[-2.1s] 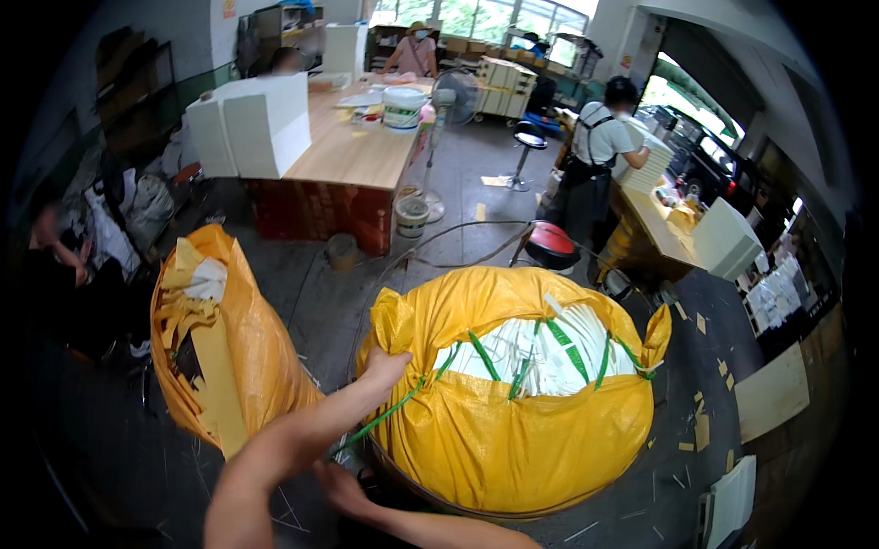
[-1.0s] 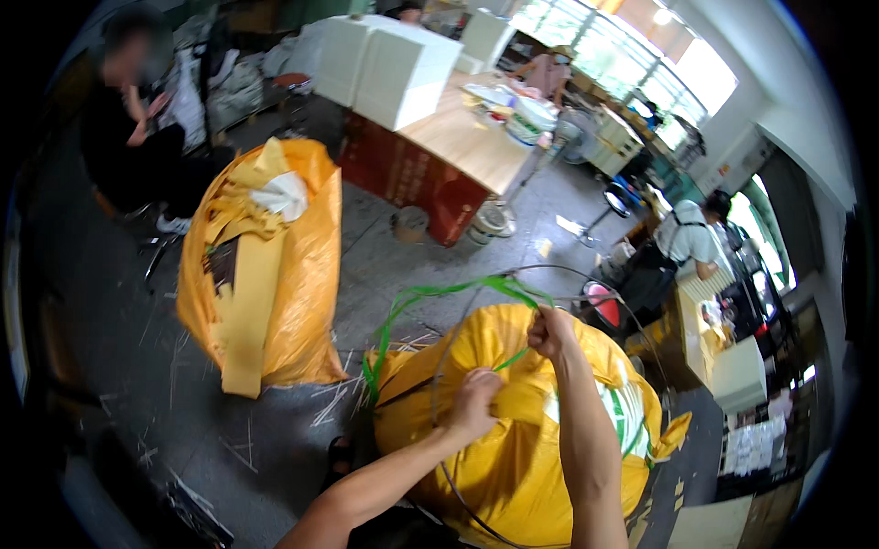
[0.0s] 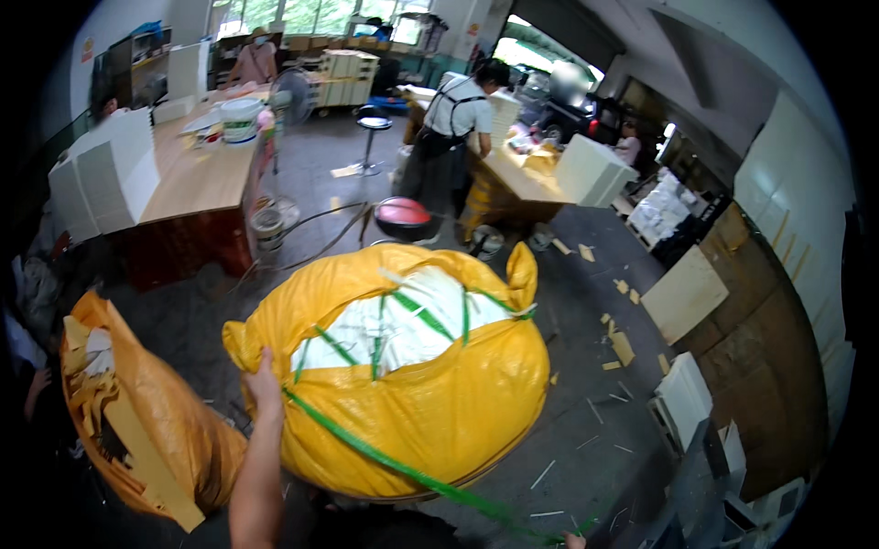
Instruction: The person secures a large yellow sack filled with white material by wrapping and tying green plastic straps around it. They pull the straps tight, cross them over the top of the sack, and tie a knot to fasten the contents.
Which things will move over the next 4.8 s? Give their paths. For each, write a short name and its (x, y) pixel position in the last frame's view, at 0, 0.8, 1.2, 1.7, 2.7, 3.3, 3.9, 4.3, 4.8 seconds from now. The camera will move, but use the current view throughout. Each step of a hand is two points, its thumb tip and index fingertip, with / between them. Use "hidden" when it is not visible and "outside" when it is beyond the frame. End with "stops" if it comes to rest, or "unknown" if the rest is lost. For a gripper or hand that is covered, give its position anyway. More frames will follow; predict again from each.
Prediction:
large yellow sack of white strips: (396, 371) (401, 372) (377, 357) (376, 378) (391, 370) stops
green plastic strap: (405, 471) (233, 437) (249, 446) (207, 302) (313, 411) (268, 313) (452, 407) (419, 387) (337, 353)
left hand: (265, 348)/(262, 344) (306, 357)/(290, 367) (316, 362)/(302, 362) (322, 380)/(312, 368) (295, 435)/(306, 445) (267, 408)/(274, 419) (278, 389)/(281, 390) (274, 389)/(281, 393) (290, 410)/(292, 391)
right hand: (584, 511)/(588, 513) (215, 500)/(204, 483) (319, 512)/(316, 498) (272, 288)/(282, 302) (350, 318)/(365, 368) (363, 203)/(363, 204) (635, 396)/(628, 402) (625, 351)/(629, 337) (307, 395)/(288, 384)

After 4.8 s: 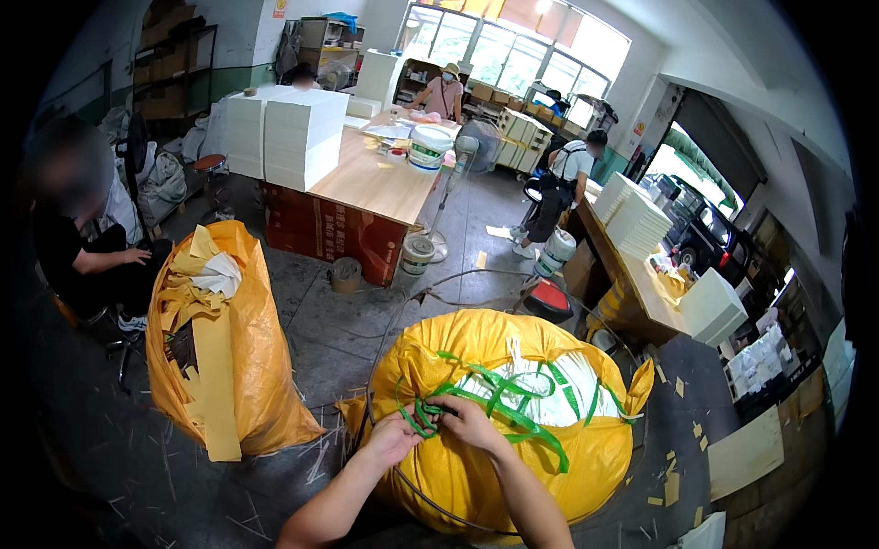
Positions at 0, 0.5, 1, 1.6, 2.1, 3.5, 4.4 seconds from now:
large yellow sack of white strips: (501, 417) (501, 417) (501, 417) (506, 430) (508, 431) (528, 419) (528, 419)
green plastic strap: (488, 394) (471, 397) (427, 469) (502, 504) (542, 504) (601, 384) (571, 386)
left hand: (417, 422)/(428, 407) (401, 436)/(395, 434) (370, 507)/(372, 505) (411, 360)/(406, 356) (401, 365)/(407, 367) (460, 384)/(452, 382) (451, 373)/(451, 368)
right hand: (445, 417)/(433, 401) (438, 423)/(436, 402) (406, 529)/(399, 519) outside (727, 526)/(706, 544) (715, 358)/(704, 374) (681, 363)/(674, 377)

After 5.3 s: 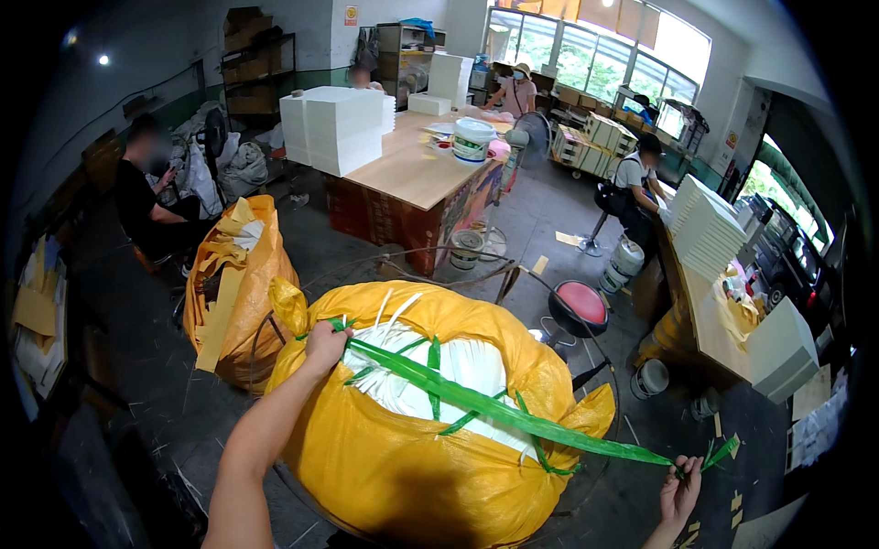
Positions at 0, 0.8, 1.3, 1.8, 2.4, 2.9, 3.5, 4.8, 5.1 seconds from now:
green plastic strap: (494, 410) (385, 386) (513, 351) (500, 378) (501, 392) (444, 450) (479, 457) (415, 382) (480, 458)
left hand: (348, 332)/(347, 335) (270, 293)/(270, 308) (530, 486)/(521, 481) (382, 353)/(381, 348) (383, 341)/(377, 347) (393, 340)/(388, 343) (391, 350)/(375, 335) (394, 493)/(392, 482) outside
right hand: (702, 459)/(688, 468) (675, 500)/(670, 497) (499, 287)/(469, 310) (564, 399)/(554, 409) (559, 427)/(550, 430) (506, 541)/(492, 527) outside/(605, 518) (469, 411)/(456, 421) (457, 388)/(445, 399)

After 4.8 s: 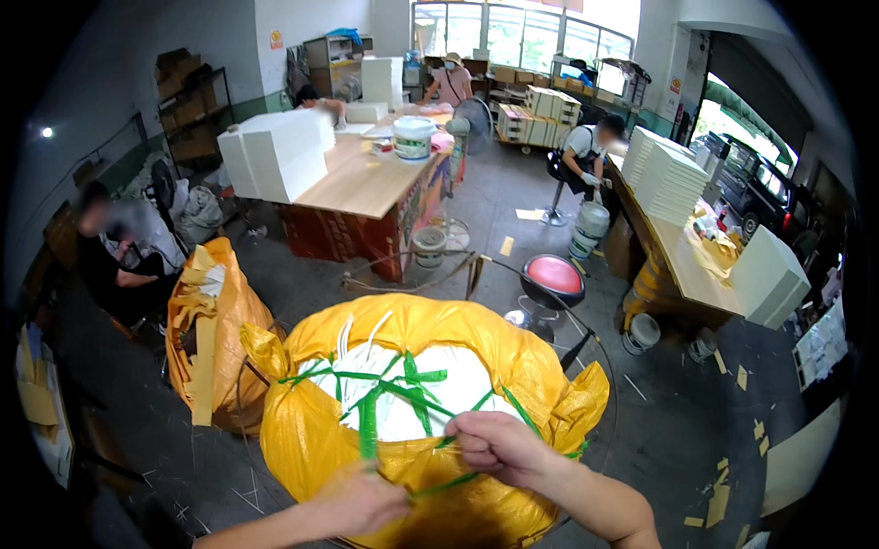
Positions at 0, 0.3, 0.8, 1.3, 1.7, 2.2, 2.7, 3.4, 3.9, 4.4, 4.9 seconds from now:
green plastic strap: (398, 398) (477, 463) (464, 417) (469, 416) (473, 401) (495, 432) (524, 420) (530, 398) (537, 419) (535, 421) (466, 410)
left hand: (404, 511)/(399, 500) outside (401, 390)/(393, 388) (399, 402)/(385, 401) (396, 387)/(388, 386) (397, 381)/(397, 382) (396, 384)/(397, 384) (402, 383)/(403, 386) (404, 381)/(404, 384) (397, 385)/(395, 395) (501, 471)/(473, 481)
right hand: (458, 417)/(448, 429) (439, 398)/(429, 411) (505, 419)/(495, 423) (510, 400)/(496, 411) (515, 405)/(504, 406) (561, 456)/(547, 448) (646, 432)/(637, 420) (663, 391)/(655, 385) (679, 436)/(672, 434) (676, 445)/(664, 435) (620, 445)/(598, 440)

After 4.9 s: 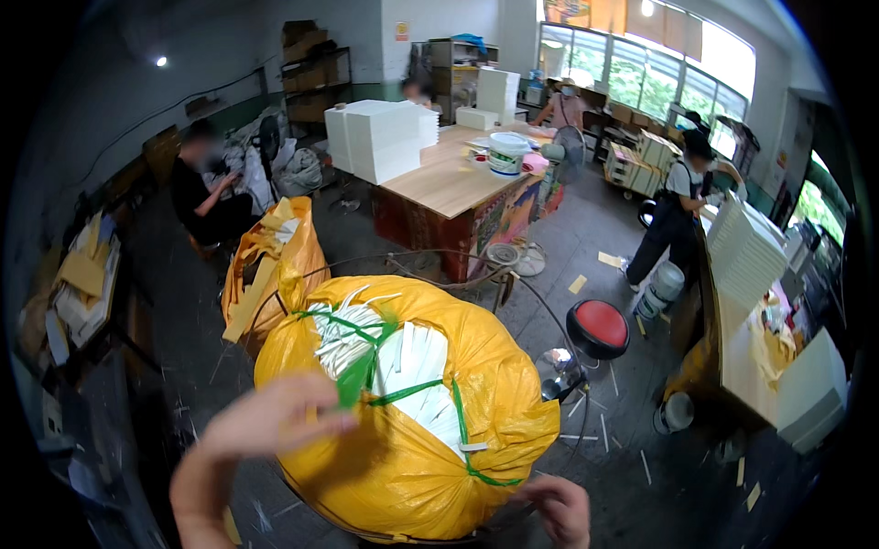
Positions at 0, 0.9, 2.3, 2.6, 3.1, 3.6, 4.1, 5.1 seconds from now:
large yellow sack of white strips: (407, 404) (407, 404) (407, 404) (407, 404) (406, 412) (408, 417) (391, 433) (404, 415)
green plastic strap: (360, 371) (451, 417) (412, 393) (391, 460) (489, 395) (460, 486) (437, 489) (466, 504)
left hand: (362, 437)/(343, 436) (397, 394)/(395, 385) (387, 384)/(367, 379) outside (482, 469)/(470, 437) (480, 450)/(478, 440) (511, 435)/(499, 434) (473, 450)/(468, 440)
right hand: (528, 494)/(512, 479) (500, 452)/(486, 461) (561, 518)/(562, 502) (419, 455)/(396, 453) (545, 400)/(541, 396) (440, 531)/(444, 530) (401, 462)/(400, 458) outside

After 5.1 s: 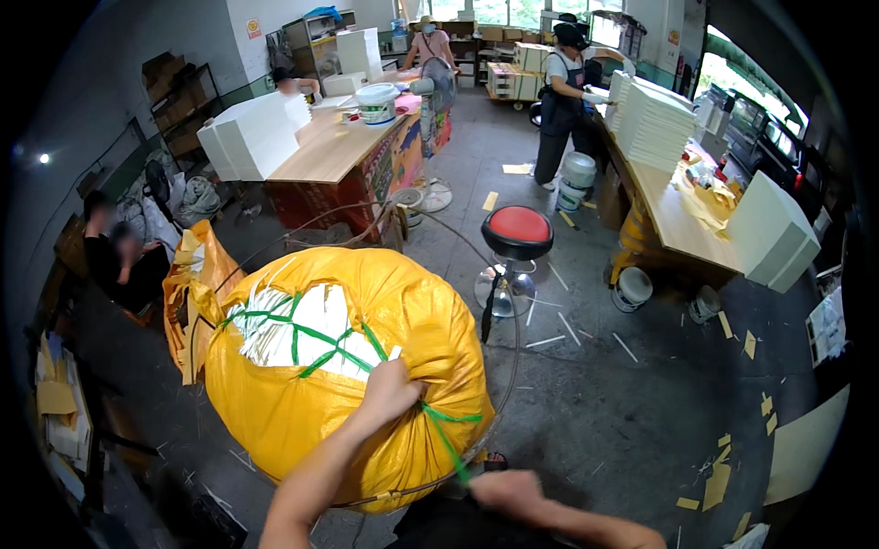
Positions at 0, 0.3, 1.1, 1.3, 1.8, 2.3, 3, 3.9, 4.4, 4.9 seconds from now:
large yellow sack of white strips: (349, 373) (333, 382) (353, 375) (351, 376) (362, 378) (356, 375) stops
green plastic strap: (442, 439) (394, 423) (406, 401) (434, 360) (431, 403) (424, 394) (398, 406) (408, 405) (421, 388) (412, 405)
left hand: (420, 383)/(414, 374) (413, 383)/(417, 361) (402, 363)/(407, 377) (405, 380)/(406, 388) (421, 400)/(408, 397) (423, 386)/(416, 398) (403, 401)/(412, 397) (405, 394)/(411, 387) (418, 385)/(410, 378) (418, 372)/(410, 367)
right hand: (480, 485)/(487, 487) (331, 464)/(342, 460) (425, 403)/(422, 398) (428, 373)/(431, 372) (433, 418)/(432, 418) (433, 416)/(440, 405) (405, 403)/(411, 401) (440, 385)/(438, 371) (444, 390)/(445, 385) (423, 452)/(435, 455)

